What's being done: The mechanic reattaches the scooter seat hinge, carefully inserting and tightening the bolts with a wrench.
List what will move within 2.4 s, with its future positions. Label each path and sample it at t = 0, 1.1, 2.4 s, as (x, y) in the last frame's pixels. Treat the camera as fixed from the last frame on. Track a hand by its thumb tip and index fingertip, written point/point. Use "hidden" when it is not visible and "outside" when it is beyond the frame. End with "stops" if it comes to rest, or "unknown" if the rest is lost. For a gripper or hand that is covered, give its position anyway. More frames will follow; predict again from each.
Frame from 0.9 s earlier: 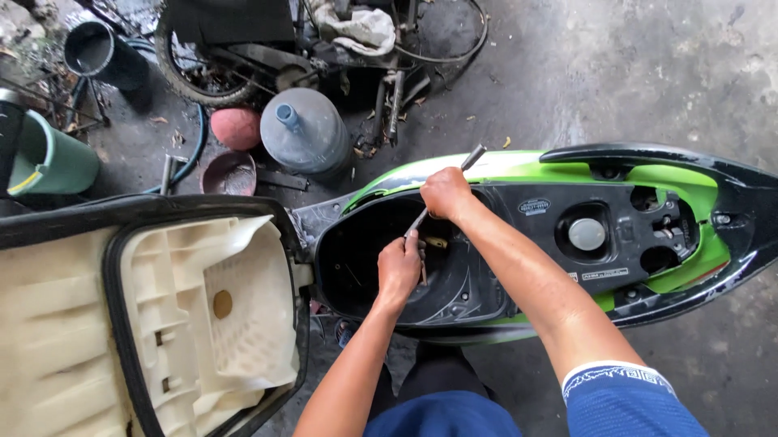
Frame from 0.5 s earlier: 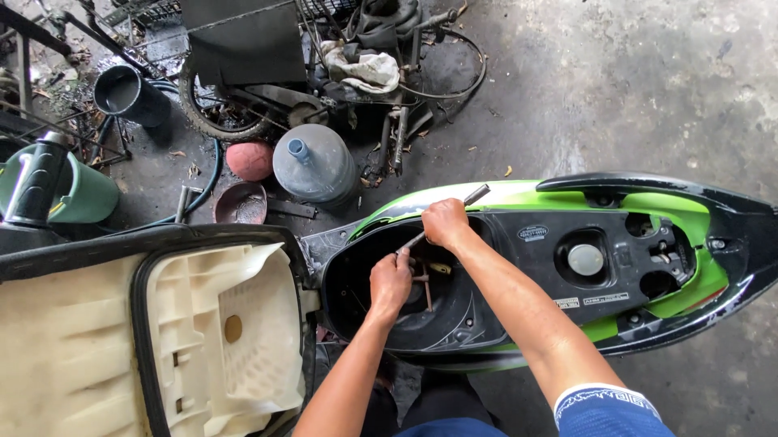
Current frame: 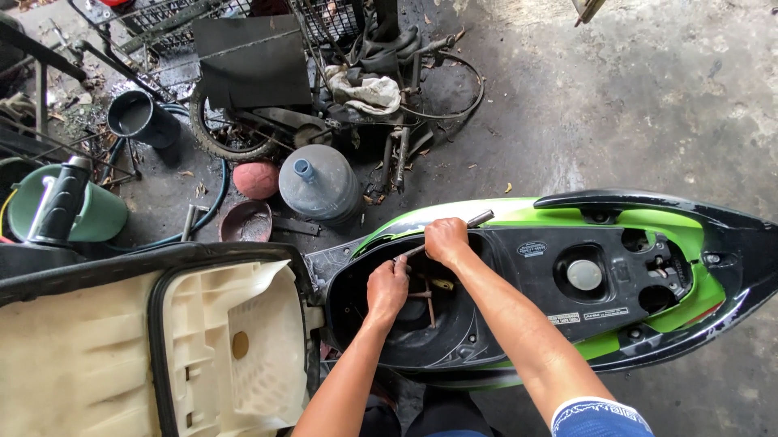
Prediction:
left hand: (402, 257)/(407, 271) (447, 283)/(451, 284) (438, 283)/(443, 285)
right hand: (429, 242)/(435, 240) (446, 235)/(450, 238) (435, 233)/(442, 242)

